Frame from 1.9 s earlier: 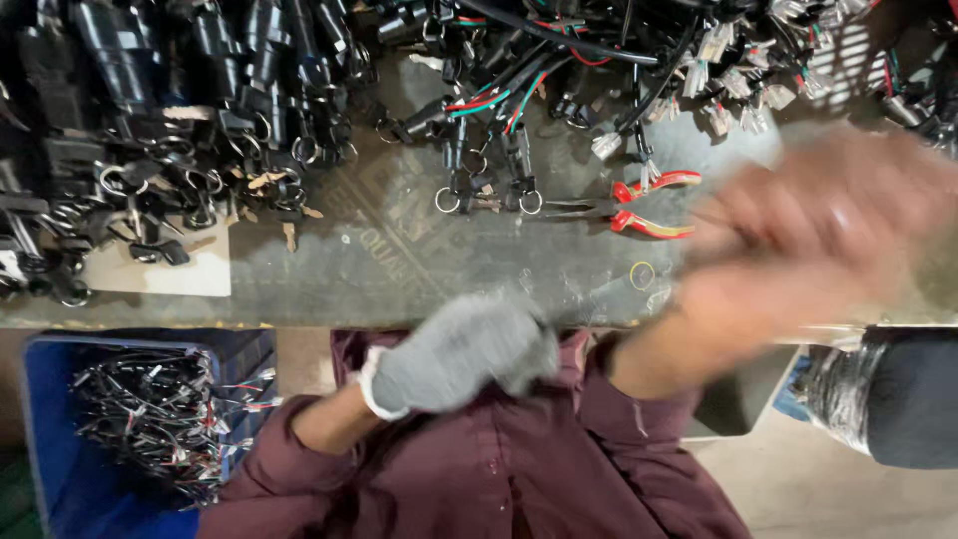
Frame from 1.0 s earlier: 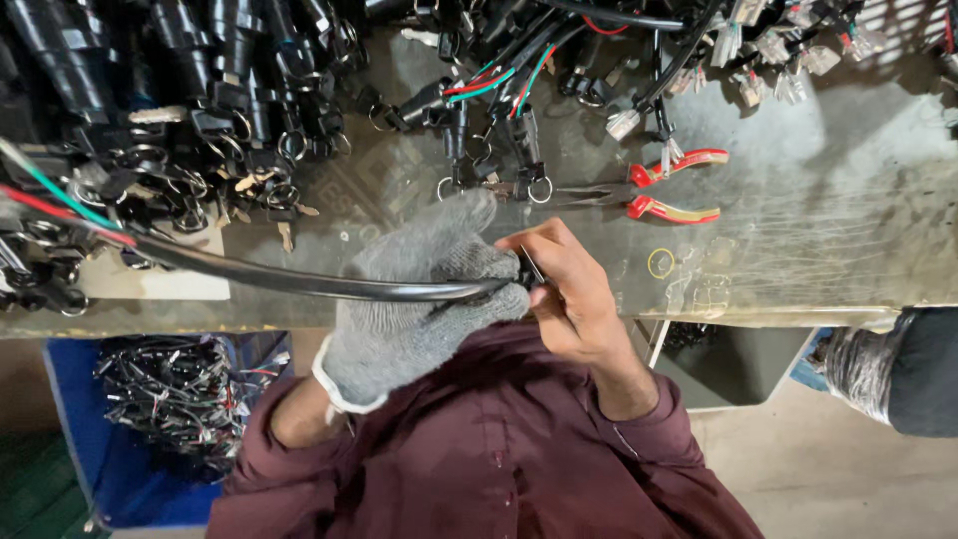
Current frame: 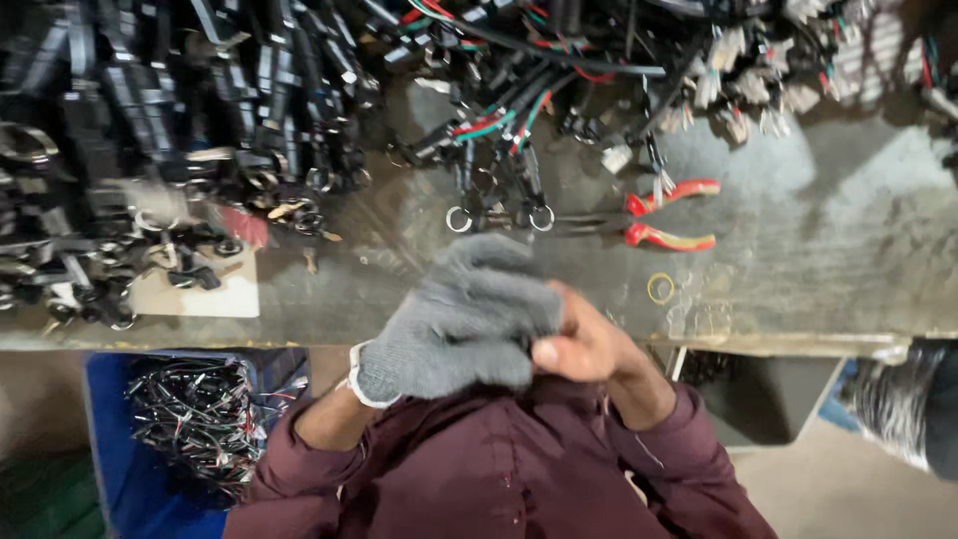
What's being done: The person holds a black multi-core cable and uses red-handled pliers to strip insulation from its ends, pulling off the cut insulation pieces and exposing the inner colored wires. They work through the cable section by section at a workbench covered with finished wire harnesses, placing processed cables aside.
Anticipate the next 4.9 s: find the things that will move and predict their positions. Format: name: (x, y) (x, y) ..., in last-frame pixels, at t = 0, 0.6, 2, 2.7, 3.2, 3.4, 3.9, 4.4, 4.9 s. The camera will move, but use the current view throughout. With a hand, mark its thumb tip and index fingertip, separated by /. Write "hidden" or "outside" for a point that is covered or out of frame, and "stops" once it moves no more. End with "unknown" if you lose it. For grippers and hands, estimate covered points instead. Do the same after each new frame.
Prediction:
red-handled needle-nose pliers: (636, 220) (636, 220) (562, 291) (560, 318) (560, 317) (566, 325) (599, 259) (631, 228) (631, 228)
black cable with ignition key switch: (397, 269) (484, 145) (578, 230) (572, 229) (603, 236) (658, 325) (404, 262) hidden hidden
left hand: (526, 364)/(542, 313) (524, 313)/(543, 248) (520, 376)/(489, 261) (489, 346)/(498, 274) (536, 358)/(523, 268) (554, 418)/(581, 311) (446, 303)/(401, 228) (401, 203)/(308, 84) (536, 355)/(543, 335)
right hand: (538, 348)/(489, 288) (550, 353)/(619, 266) (517, 295)/(544, 266) (546, 325)/(570, 294) (541, 327)/(563, 293) (532, 324)/(554, 297) (557, 281)/(603, 224) unknown

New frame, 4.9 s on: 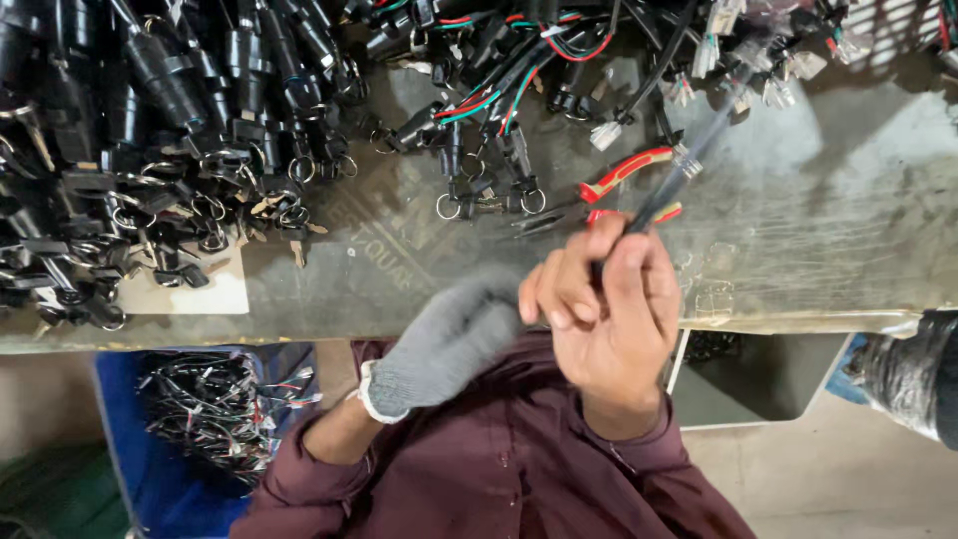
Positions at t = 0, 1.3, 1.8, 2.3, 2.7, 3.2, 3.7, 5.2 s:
red-handled needle-nose pliers: (594, 205) (594, 205) (594, 205) (594, 205) (594, 205) (594, 205) (598, 224) (604, 294)
black cable with ignition key switch: (647, 213) (498, 264) (402, 282) (398, 335) (397, 360) (381, 372) (371, 332) (471, 410)
left hand: (504, 325)/(512, 307) (496, 303)/(494, 271) (470, 294)/(450, 255) (490, 326)/(480, 262) (496, 313)/(494, 249) (489, 312)/(489, 264) (500, 321)/(495, 255) (511, 307)/(515, 259)
right hand: (583, 293)/(568, 238) (793, 230)/(747, 205) (503, 287)/(502, 236) (510, 293)/(510, 246) (507, 281)/(489, 250) (485, 307)/(473, 282) (600, 247)/(619, 191) (568, 274)/(631, 284)

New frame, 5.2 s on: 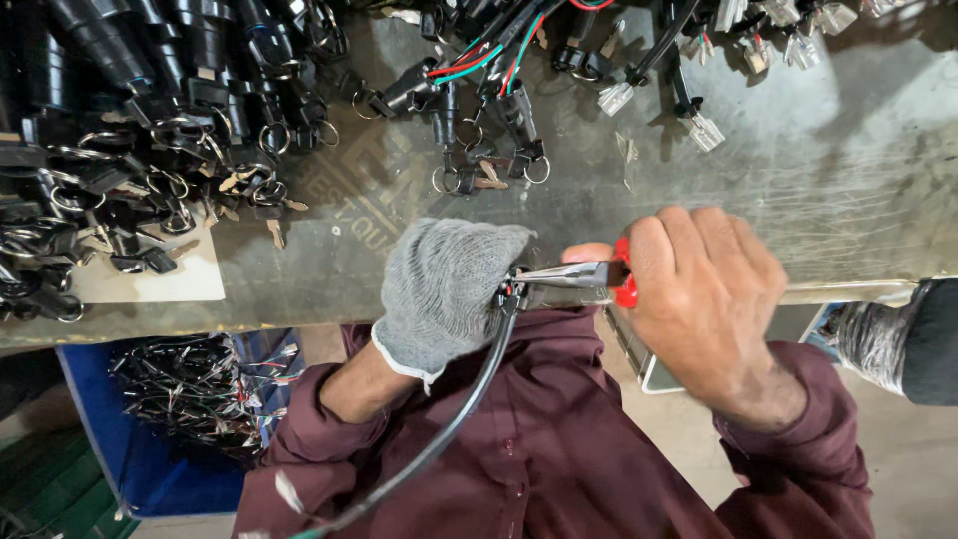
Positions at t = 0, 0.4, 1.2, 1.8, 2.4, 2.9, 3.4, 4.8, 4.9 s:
red-handled needle-nose pliers: (617, 274) (572, 307) (658, 180) (658, 180) (658, 180) (658, 180) (658, 180) (563, 260) (554, 260)
black cable with ignition key switch: (476, 397) (503, 386) (392, 271) (378, 254) (465, 162) (452, 168) (457, 167) (578, 202) (571, 196)
left hand: (514, 287)/(519, 236) (489, 279)/(498, 223) (451, 275)/(433, 247) (480, 281)/(490, 267) (510, 292)/(481, 236) (521, 295)/(534, 234) (514, 277)/(517, 256) (526, 317)/(501, 215) (526, 312)/(504, 206)
right hand: (580, 254)/(649, 265) (557, 311)/(590, 305) (502, 279)/(513, 227) (515, 278)/(508, 234) (519, 271)/(502, 241) (521, 277)/(495, 256) (499, 304)/(473, 254) (517, 248)/(549, 222) (532, 252)/(549, 220)

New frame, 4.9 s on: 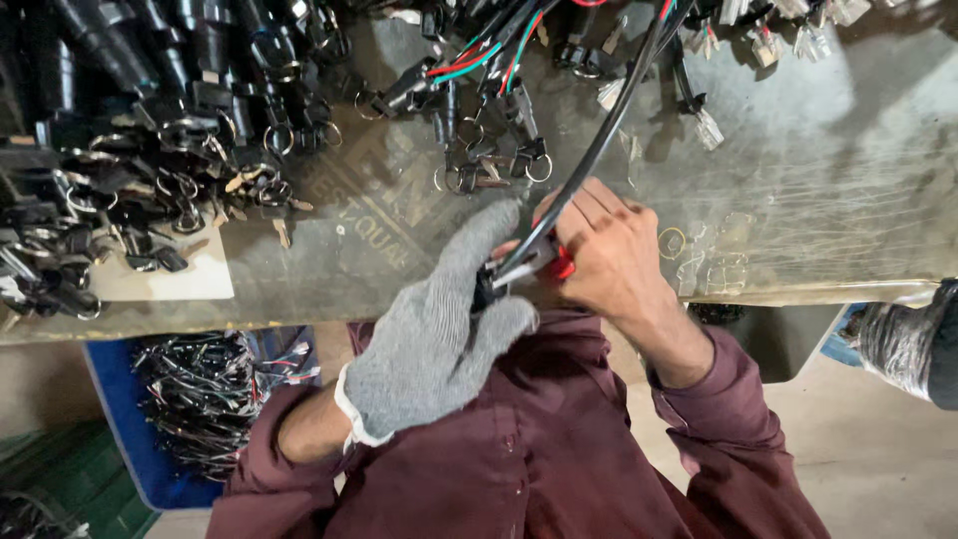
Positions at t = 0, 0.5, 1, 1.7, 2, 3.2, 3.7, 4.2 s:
red-handled needle-nose pliers: (554, 259) (566, 250) (560, 279) (559, 279) (551, 269) (584, 171) stops
black cable with ignition key switch: (566, 195) (590, 206) (578, 197) (579, 183) (591, 191) hidden hidden hidden
black cable with ignition key switch: hidden hidden hidden hidden hidden hidden (592, 232) (432, 313)
left hand: (522, 310)/(499, 205) (542, 329)/(515, 215) (516, 303)/(498, 243) (481, 290)/(500, 242) (513, 336)/(514, 235) (221, 203)/(57, 103) (532, 319)/(531, 199) (476, 268)/(499, 242)
right hand: (533, 251)/(549, 219) (523, 254)/(554, 228) (543, 280)/(550, 241) (538, 287)/(559, 257) (503, 264)/(541, 239) outside (608, 219)/(587, 191) (464, 369)/(444, 357)

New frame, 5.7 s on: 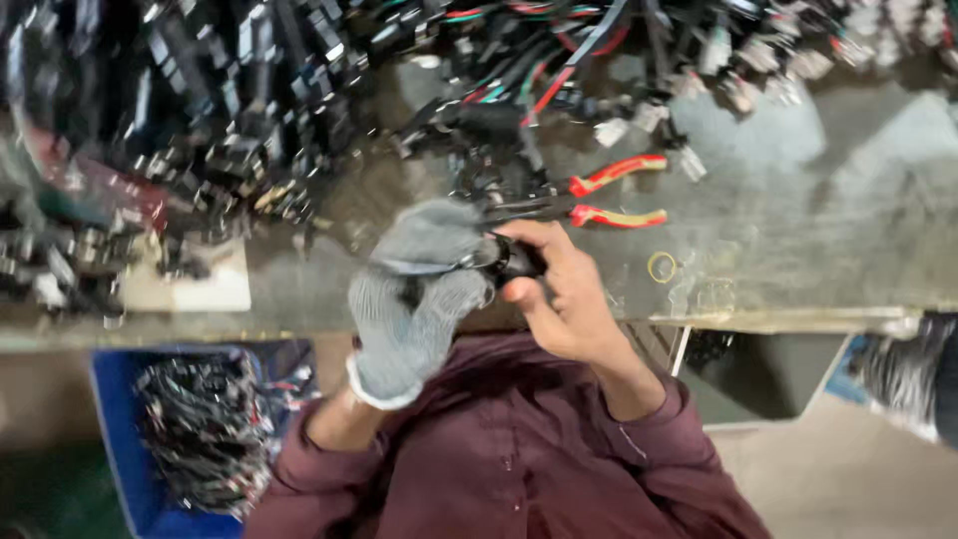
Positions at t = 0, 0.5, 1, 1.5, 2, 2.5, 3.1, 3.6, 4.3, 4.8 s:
red-handled needle-nose pliers: (581, 202) (581, 202) (581, 202) (581, 202) (581, 202) (633, 255) (560, 265) (552, 273) (531, 272) (551, 273)
black cable with ignition key switch: (412, 265) (392, 243) (466, 191) (408, 288) (463, 138) (573, 190) (575, 212) (565, 197) (553, 184) (595, 218)
left hand: (486, 277)/(480, 242) (510, 298)/(489, 250) (517, 299)/(501, 251) (515, 353)/(522, 325) (486, 246)/(494, 207) (493, 284)/(518, 253) (515, 337)/(502, 241) (518, 304)/(492, 232) (465, 280)/(481, 222) (515, 344)/(520, 246)
right hand: (522, 285)/(510, 249) (536, 291)/(513, 245) (527, 289)/(509, 269) (525, 341)/(474, 289) (515, 278)/(552, 212) (581, 263)/(578, 235) (530, 265)/(543, 237) (524, 282)/(548, 247) (506, 290)/(530, 254) (504, 263)/(526, 240)

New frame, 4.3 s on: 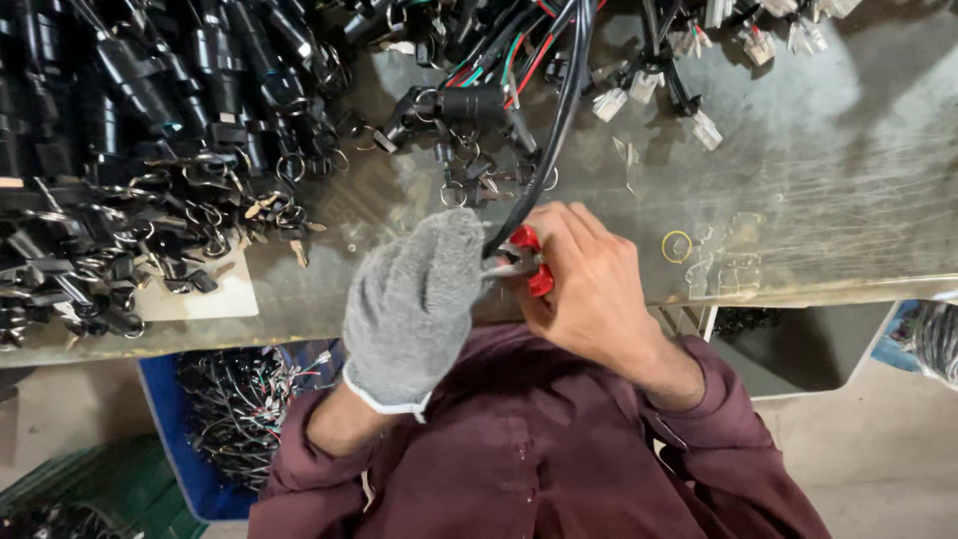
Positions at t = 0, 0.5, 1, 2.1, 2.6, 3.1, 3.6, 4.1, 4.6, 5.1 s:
red-handled needle-nose pliers: (531, 260) (554, 260) (543, 251) (572, 177) stops
black cable with ignition key switch: (548, 165) (595, 200) (576, 191) hidden hidden hidden hidden hidden hidden hidden
black cable with ignition key switch: hidden hidden hidden hidden (653, 217) (504, 279) (686, 410) (478, 158) (388, 280) (435, 181)
left hand: (463, 274)/(470, 214) (516, 339)/(516, 236) (511, 317)/(501, 210) (335, 212)/(213, 129) (527, 299)/(542, 282) (448, 274)/(469, 255) (634, 426)/(643, 402) (471, 255)/(495, 220) (493, 289)/(461, 247) (511, 289)/(496, 257)
right hand: (509, 279)/(531, 241) (506, 251)/(526, 226) (505, 254)/(533, 230) unknown

